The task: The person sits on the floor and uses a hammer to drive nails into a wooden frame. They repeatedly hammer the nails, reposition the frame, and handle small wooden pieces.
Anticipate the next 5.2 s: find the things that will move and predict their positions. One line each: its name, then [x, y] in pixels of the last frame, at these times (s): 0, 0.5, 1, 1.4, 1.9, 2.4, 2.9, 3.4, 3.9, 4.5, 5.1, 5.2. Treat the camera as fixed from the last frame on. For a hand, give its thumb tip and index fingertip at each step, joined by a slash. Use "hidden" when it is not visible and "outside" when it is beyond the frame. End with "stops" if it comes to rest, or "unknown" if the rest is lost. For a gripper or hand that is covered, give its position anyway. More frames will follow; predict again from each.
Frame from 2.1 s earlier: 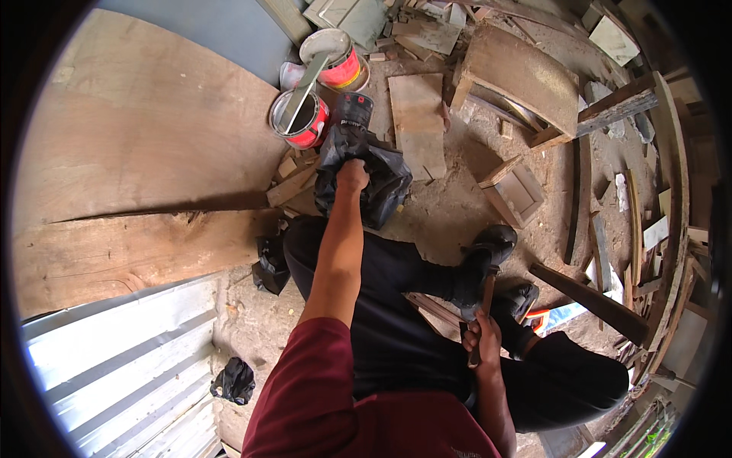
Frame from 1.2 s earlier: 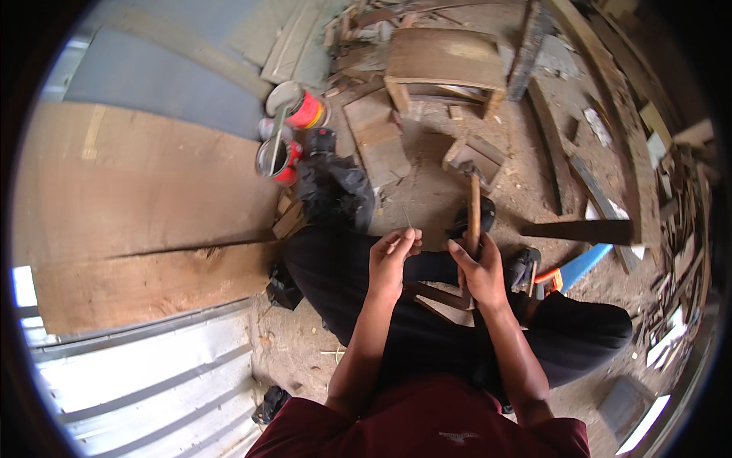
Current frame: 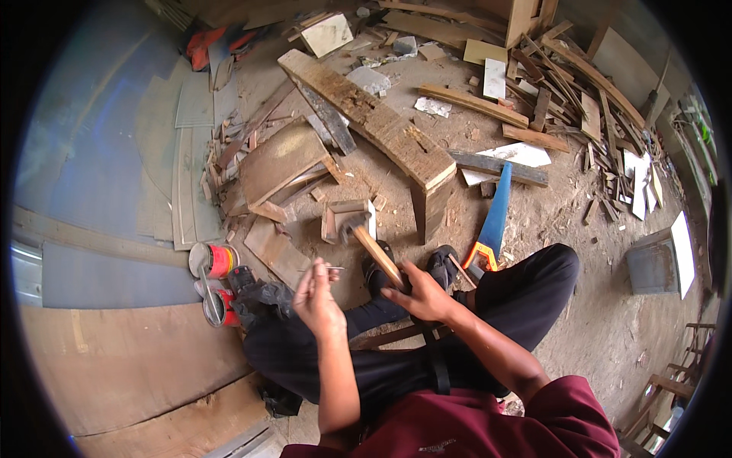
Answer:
claw hammer with wooden handle: [375, 252] [422, 282] [421, 282] [421, 284] [486, 266] [529, 167] [504, 166] [505, 165] [502, 169] [501, 149] [518, 123] [503, 159]
metal nail: [334, 268] [427, 153] [427, 158] [428, 158] [425, 151] [428, 146] [427, 145] [430, 144] [432, 147] [437, 150] stops
left hand: [321, 267]/[321, 258] [417, 145]/[418, 137] [421, 148]/[420, 140] [422, 148]/[420, 140] [427, 156]/[424, 144] [431, 152]/[430, 150] [429, 150]/[431, 149] [433, 150]/[435, 147] [434, 152]/[436, 148] [436, 153]/[435, 151] [441, 156]/[438, 149] [441, 156]/[439, 149]
right hand: [388, 295]/[395, 276] [422, 311]/[428, 302] [423, 309]/[430, 300] [423, 309]/[431, 302] [481, 286]/[476, 285] [554, 232]/[539, 217] [534, 222]/[521, 215] [537, 220]/[524, 214] [534, 218]/[518, 216] [551, 202]/[544, 196] [559, 199]/[552, 191] [553, 212]/[549, 200]

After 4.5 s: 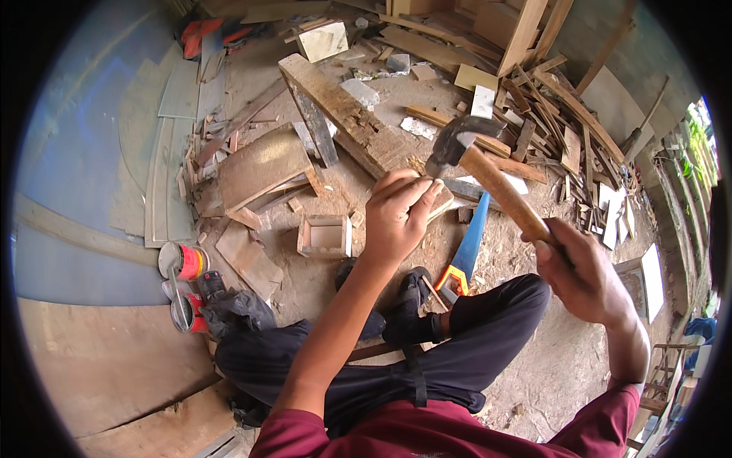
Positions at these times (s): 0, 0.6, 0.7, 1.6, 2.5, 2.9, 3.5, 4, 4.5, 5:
claw hammer with wooden handle: [501, 190] [522, 169] [501, 200] [532, 168] [513, 185] [540, 152] [539, 158] [517, 168] [496, 201] [541, 159]
right hand: [543, 244]/[534, 236] [551, 243]/[543, 233] [543, 254]/[539, 241] [551, 245]/[550, 231] [551, 246]/[550, 229] [550, 240]/[549, 228] [548, 235]/[546, 228] [551, 234]/[544, 229] [539, 245]/[540, 243] [543, 247]/[544, 237]

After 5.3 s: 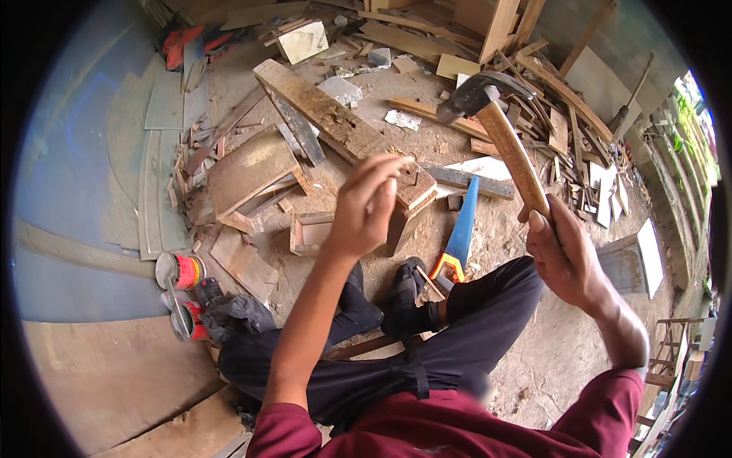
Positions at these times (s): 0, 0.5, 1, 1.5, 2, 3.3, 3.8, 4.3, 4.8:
claw hammer with wooden handle: [512, 155] [494, 220] [460, 211] [460, 185] [445, 182] [476, 141] [473, 139] [489, 165] [536, 130]
left hand: [410, 191]/[409, 166] [417, 217]/[420, 168] [412, 205]/[419, 169] [426, 225]/[421, 167] [415, 203]/[419, 166] [332, 124]/[343, 110] [362, 126]/[384, 124] [365, 135]/[382, 132] [366, 135]/[384, 131]
right hand: [531, 222]/[528, 226] [486, 259]/[481, 267] [444, 252]/[447, 256] [411, 231]/[441, 204] [396, 222]/[430, 203] [434, 169]/[448, 170] [436, 170]/[449, 171] [521, 218]/[521, 220] [541, 218]/[540, 214]

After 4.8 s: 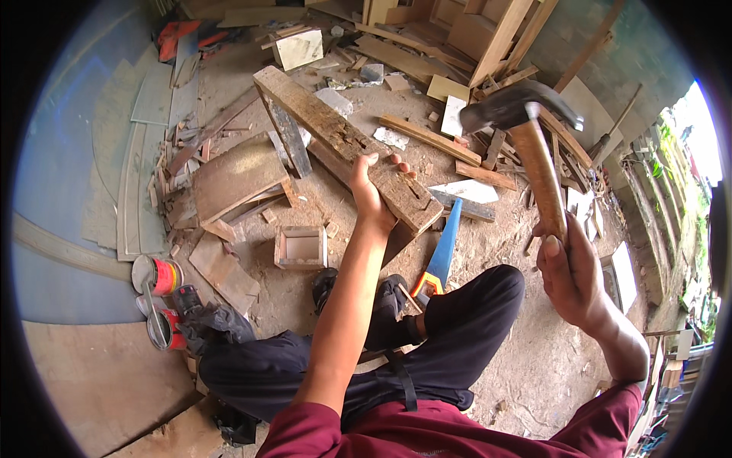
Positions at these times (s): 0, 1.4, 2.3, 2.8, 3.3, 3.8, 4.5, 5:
claw hammer with wooden handle: [539, 169] [487, 220] [563, 170] [496, 201] [547, 194] [541, 179] [578, 169] [483, 227]
right hand: [537, 248]/[535, 244] [519, 257]/[527, 253] [549, 229]/[543, 241] [521, 251]/[528, 252] [534, 241]/[533, 249] [533, 241]/[536, 258] [522, 253]/[531, 262] [506, 278]/[514, 284]

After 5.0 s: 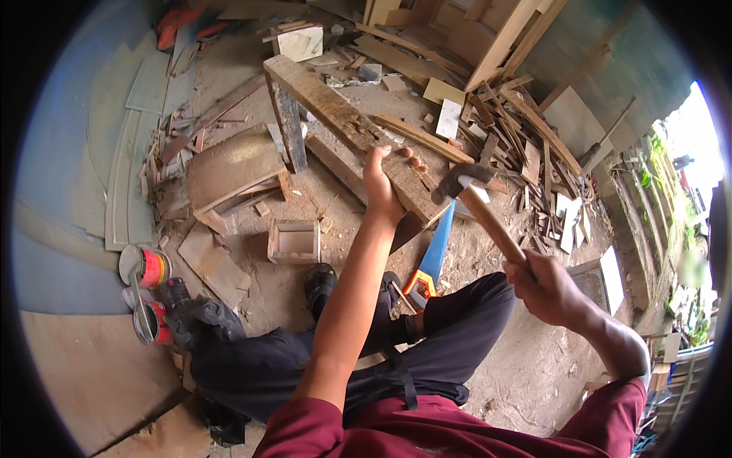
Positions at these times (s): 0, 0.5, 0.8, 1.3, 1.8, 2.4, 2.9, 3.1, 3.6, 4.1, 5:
claw hammer with wooden handle: [489, 223] [534, 189] [510, 208] [486, 218] [468, 226] [410, 275] [351, 319] [340, 313] [346, 316] [349, 319] [355, 320]
left hand: [387, 149]/[405, 151] [381, 147]/[398, 148] [379, 148]/[397, 148] [385, 148]/[402, 147] [384, 179]/[384, 178] [295, 293]/[295, 290] [233, 328]/[220, 329] [206, 331]/[202, 330] [224, 308]/[220, 309] [221, 306]/[215, 306] [294, 269]/[293, 253]
right hand: [511, 273]/[517, 279] [516, 249]/[514, 253] [509, 257]/[509, 256] [501, 265]/[508, 274] [447, 242]/[445, 249] [410, 277]/[406, 292] [359, 325]/[360, 340] [345, 321]/[351, 335] [351, 321]/[355, 336] [352, 327]/[356, 342] [346, 331]/[352, 344]

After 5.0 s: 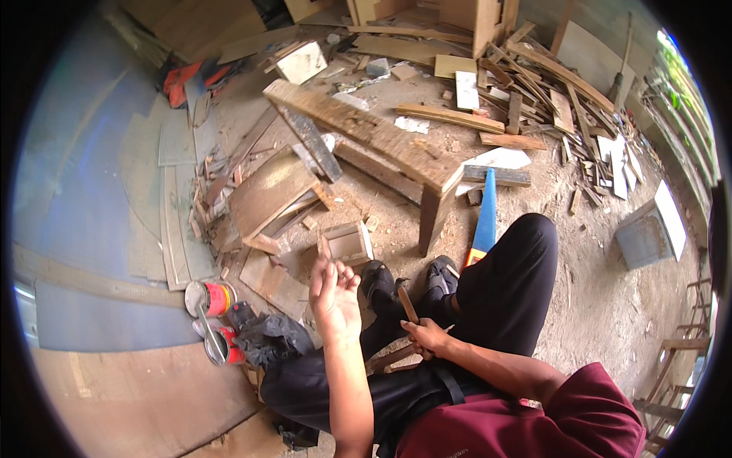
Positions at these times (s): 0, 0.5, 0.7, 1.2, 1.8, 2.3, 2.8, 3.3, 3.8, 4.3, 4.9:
claw hammer with wooden handle: [409, 309] [444, 293] [437, 291] [432, 294] [431, 297] [431, 298] [431, 297] [430, 295] [430, 296] [512, 217] [520, 140]
metal nail: [324, 246] [397, 184] [410, 172] [415, 161] [413, 164] [417, 169] [415, 163] [419, 162] [419, 164] [424, 162] [433, 160]
left hand: [325, 269]/[324, 255] [396, 187]/[399, 165] [399, 167]/[407, 162] [420, 165]/[416, 158] [420, 169]/[418, 165] [421, 170]/[421, 172] [419, 167]/[419, 173] [426, 163]/[426, 173] [423, 165]/[423, 174] [428, 167]/[425, 171] [437, 164]/[436, 166]
right hand: [402, 322]/[410, 334] [433, 303]/[438, 314] [426, 301]/[432, 313] [422, 305]/[427, 317] [421, 308]/[429, 319] [421, 308]/[428, 319] [421, 309]/[430, 320] [421, 306]/[431, 321] [422, 302]/[431, 321] [513, 249]/[499, 251] [564, 206]/[550, 205]

